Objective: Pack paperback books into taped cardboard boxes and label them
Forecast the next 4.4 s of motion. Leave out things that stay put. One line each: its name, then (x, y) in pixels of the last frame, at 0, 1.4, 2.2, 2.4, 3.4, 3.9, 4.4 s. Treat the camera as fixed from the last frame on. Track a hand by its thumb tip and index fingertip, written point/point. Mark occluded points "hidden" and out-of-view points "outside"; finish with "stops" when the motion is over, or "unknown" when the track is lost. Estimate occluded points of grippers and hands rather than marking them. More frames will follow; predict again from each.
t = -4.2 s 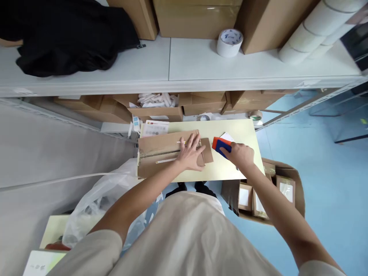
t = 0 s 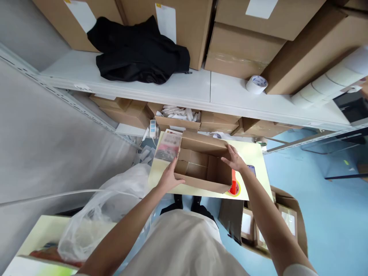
small cardboard box: (204, 163) (210, 160) (211, 170) (208, 170) (208, 166) (206, 164) (207, 155)
pink and white paperback book: (168, 146) (169, 143) (195, 141) (211, 156) (210, 169) stops
left hand: (183, 181)/(176, 157) (168, 151)/(167, 149) (171, 148)/(169, 140) (189, 151)/(190, 148) (160, 174)/(155, 164) (175, 189)/(184, 172) (182, 165)/(181, 154)
right hand: (222, 158)/(227, 144) (185, 185)/(175, 172) (225, 185)/(237, 164) (226, 186)/(236, 165) (252, 179)/(256, 170) (239, 187)/(229, 174) (229, 158)/(238, 144)

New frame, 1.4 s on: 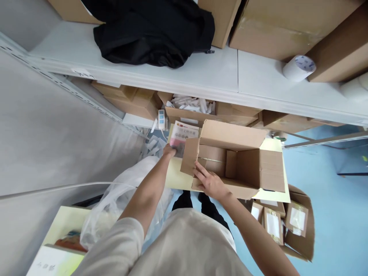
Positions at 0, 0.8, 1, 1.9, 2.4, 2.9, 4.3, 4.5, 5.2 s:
small cardboard box: (231, 161) (232, 172) (228, 170) (228, 166) (224, 164) (226, 154) (223, 158) (223, 160) (221, 165)
blue and orange tape dispenser: (253, 186) (253, 186) (253, 186) (253, 186) (253, 186) (253, 186) (252, 180) (286, 172) (253, 163)
pink and white paperback book: (183, 139) (233, 149) (247, 166) (239, 176) (239, 176) (239, 176) hidden hidden hidden
left hand: (180, 146)/(179, 143) (194, 151)/(189, 141) (212, 154)/(212, 148) (178, 177)/(170, 164) (192, 189)/(201, 172) (200, 165)/(197, 152) (213, 163)/(214, 151) (212, 166)/(215, 154) (230, 152)/(232, 155)
right hand: (202, 186)/(191, 171) (245, 188)/(261, 165) (246, 188)/(259, 166) (277, 182)/(280, 172) (260, 189)/(250, 175) (252, 159)/(262, 142) (248, 181)/(244, 182) (294, 177)/(285, 182) (261, 154)/(261, 163)

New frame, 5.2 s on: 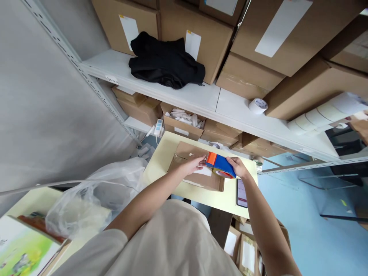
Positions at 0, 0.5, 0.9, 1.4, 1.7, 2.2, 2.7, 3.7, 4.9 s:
small cardboard box: (197, 167) (197, 167) (197, 167) (199, 165) (200, 164) (187, 160) (185, 160) (182, 160) (191, 159)
blue and orange tape dispenser: (221, 166) (230, 169) (227, 168) (228, 167) (244, 175) (226, 168) (226, 174) (228, 195) (231, 194)
left hand: (206, 155)/(208, 159) (174, 150)/(171, 153) (174, 155)/(172, 153) (189, 178)/(193, 151) (189, 179)/(192, 151) (210, 188)/(211, 161) (211, 188)/(211, 171) (166, 163)/(154, 149) (176, 148)/(175, 137)
right hand: (227, 157)/(229, 168) (232, 163)/(239, 173) (230, 162)/(236, 172) (229, 161)/(237, 172) (244, 170)/(250, 180) (224, 165)/(228, 173) (219, 173)/(228, 176) (222, 202)/(222, 197) (215, 165)/(216, 163)

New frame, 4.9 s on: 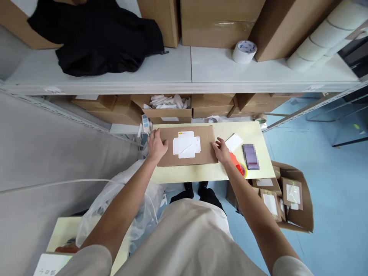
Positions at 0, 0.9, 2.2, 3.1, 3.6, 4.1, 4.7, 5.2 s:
small cardboard box: (186, 146) (199, 143) (192, 150) (188, 147) (189, 148) (191, 148) (188, 143) (189, 141)
blue and orange tape dispenser: (237, 166) (233, 159) (216, 178) (218, 148) (217, 141) (224, 160) (217, 175) (224, 140)
left hand: (166, 140)/(160, 129) (215, 143)/(212, 139) (203, 150)/(200, 146) (203, 132)/(193, 125) unknown
right hand: (214, 143)/(215, 140) (236, 165)/(232, 168) (216, 175)/(211, 184) (221, 144)/(214, 147) (221, 137)/(215, 138) (227, 169)/(225, 156) (221, 181)/(220, 169) (226, 142)/(224, 137)

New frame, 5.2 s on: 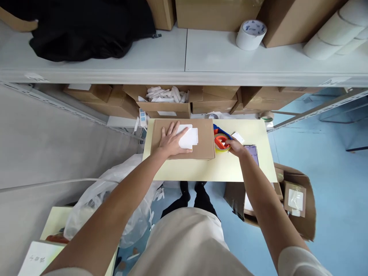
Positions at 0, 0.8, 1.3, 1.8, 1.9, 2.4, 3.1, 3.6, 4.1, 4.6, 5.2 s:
small cardboard box: (183, 139) (186, 138) (191, 138) (191, 135) (187, 134) (176, 143) (175, 143) (176, 144) (176, 145) (187, 144) (187, 145)
blue and orange tape dispenser: (222, 140) (221, 146) (220, 139) (210, 183) (212, 175) (216, 175) (223, 174) (214, 203) (238, 137) (222, 43) (219, 49)
right hand: (224, 142)/(223, 136) (223, 152)/(223, 144) (223, 147)/(222, 137) (212, 194)/(216, 177) (213, 185)/(216, 171) unknown

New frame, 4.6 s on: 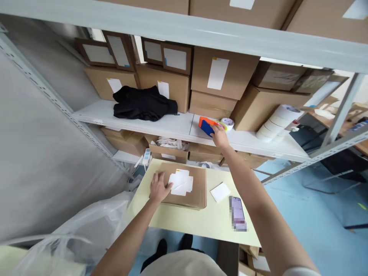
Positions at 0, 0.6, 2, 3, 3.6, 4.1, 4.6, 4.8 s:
white label sheet: (220, 192) (220, 192) (220, 192) (222, 188) (228, 185) (235, 185) (230, 168) (231, 165)
left hand: (171, 183)/(164, 172) (155, 188)/(156, 187) (181, 181)/(183, 170) (215, 186)/(216, 183) (221, 187)/(224, 186) (228, 184)/(227, 181) (228, 173)/(227, 169) (232, 177)/(235, 178)
right hand: (212, 134)/(209, 125) (210, 200)/(212, 180) (214, 190)/(212, 188) (220, 201)/(216, 201) (227, 191)/(225, 191) (229, 194)/(225, 195) (231, 182)/(228, 183) (229, 181)/(226, 182)

